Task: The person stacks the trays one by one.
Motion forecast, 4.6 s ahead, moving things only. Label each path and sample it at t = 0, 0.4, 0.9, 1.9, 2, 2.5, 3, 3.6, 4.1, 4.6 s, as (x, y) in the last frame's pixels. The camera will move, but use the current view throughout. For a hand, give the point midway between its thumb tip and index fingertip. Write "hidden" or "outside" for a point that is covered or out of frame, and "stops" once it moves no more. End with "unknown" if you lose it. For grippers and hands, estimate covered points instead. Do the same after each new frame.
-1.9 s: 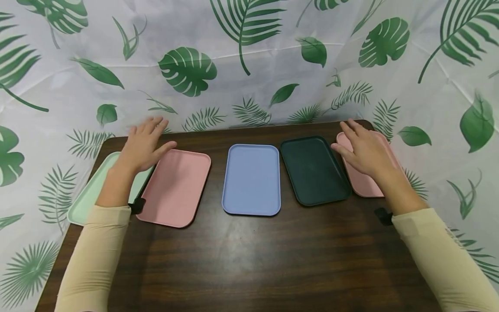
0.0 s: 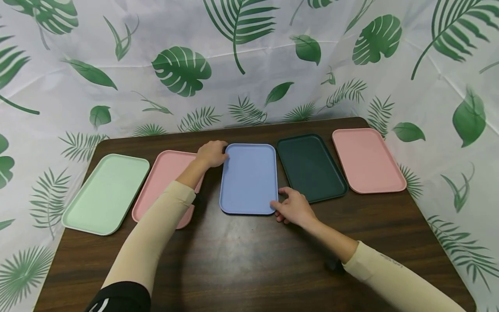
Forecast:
left hand: (230, 149) (231, 149) (229, 150) (218, 154) stops

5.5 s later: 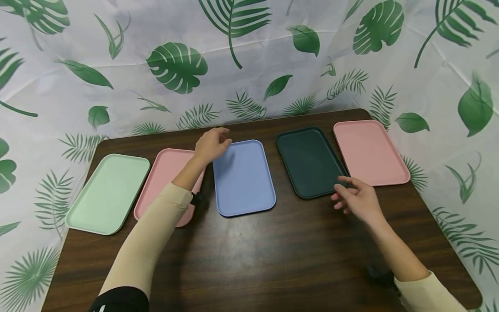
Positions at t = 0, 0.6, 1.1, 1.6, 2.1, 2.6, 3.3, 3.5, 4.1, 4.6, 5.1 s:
dark green tray: (311, 162) (311, 162) (311, 162) (314, 162) (314, 162) (314, 162) (313, 162) (313, 162) (315, 158) (311, 154) (301, 152)
left hand: (233, 135) (266, 136) (281, 139) (285, 147) (284, 148) (285, 144) (284, 142) (283, 142) (285, 136) (280, 131) (270, 130)
right hand: (338, 181) (363, 191) (352, 185) (349, 184) (350, 184) (350, 184) (349, 184) (349, 183) (352, 181) (349, 178) (341, 176)

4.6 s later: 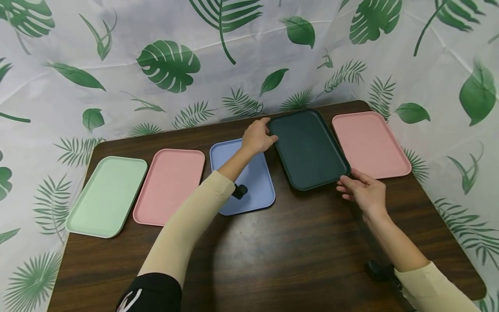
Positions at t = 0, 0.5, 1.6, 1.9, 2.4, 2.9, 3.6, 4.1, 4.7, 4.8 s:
dark green tray: (308, 150) (298, 148) (275, 152) (268, 155) (255, 162) (246, 167) (240, 170) stops
left hand: (276, 127) (266, 127) (242, 131) (236, 131) (224, 134) (217, 137) (211, 143) (212, 146) stops
right hand: (348, 173) (340, 171) (318, 177) (310, 180) (294, 188) (285, 194) (277, 196) stops

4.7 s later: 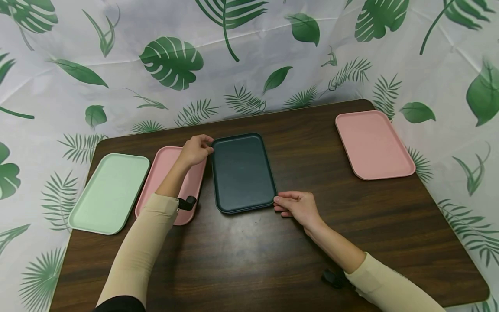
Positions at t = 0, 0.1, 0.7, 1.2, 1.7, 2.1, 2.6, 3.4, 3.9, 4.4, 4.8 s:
left hand: (216, 145) (216, 145) (217, 146) (217, 146) (217, 147) (217, 146) (217, 147) (217, 148) (216, 149) (209, 155) (176, 154)
right hand: (278, 197) (278, 197) (278, 197) (278, 197) (278, 197) (277, 197) (277, 197) (278, 198) (279, 197) (280, 194) (265, 197)

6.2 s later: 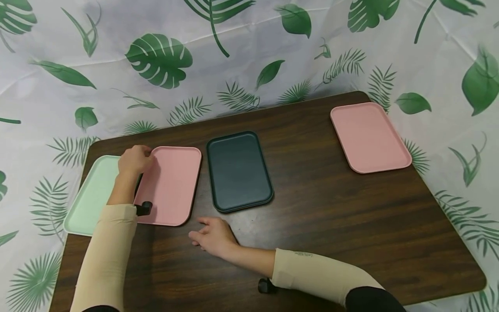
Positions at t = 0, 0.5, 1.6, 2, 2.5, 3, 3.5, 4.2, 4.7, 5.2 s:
pink tray: (167, 185) (167, 185) (169, 184) (169, 186) (167, 184) (171, 179) (183, 175) (207, 170) (220, 169) (234, 168)
left hand: (153, 152) (154, 154) (156, 155) (155, 156) (154, 155) (156, 150) (162, 143) (179, 144) (190, 145) (202, 144)
right hand: (195, 225) (187, 221) (186, 218) (186, 219) (187, 218) (196, 214) (210, 210) (242, 201) (259, 198) (273, 194)

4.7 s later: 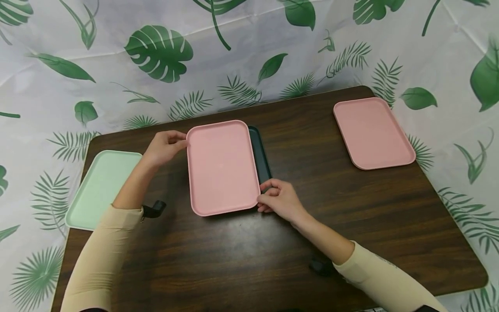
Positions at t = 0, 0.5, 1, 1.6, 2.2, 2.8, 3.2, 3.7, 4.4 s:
pink tray: (222, 167) (235, 165) (240, 165) stops
left hand: (191, 140) (203, 140) (208, 142) stops
right hand: (261, 194) (274, 191) (277, 187) stops

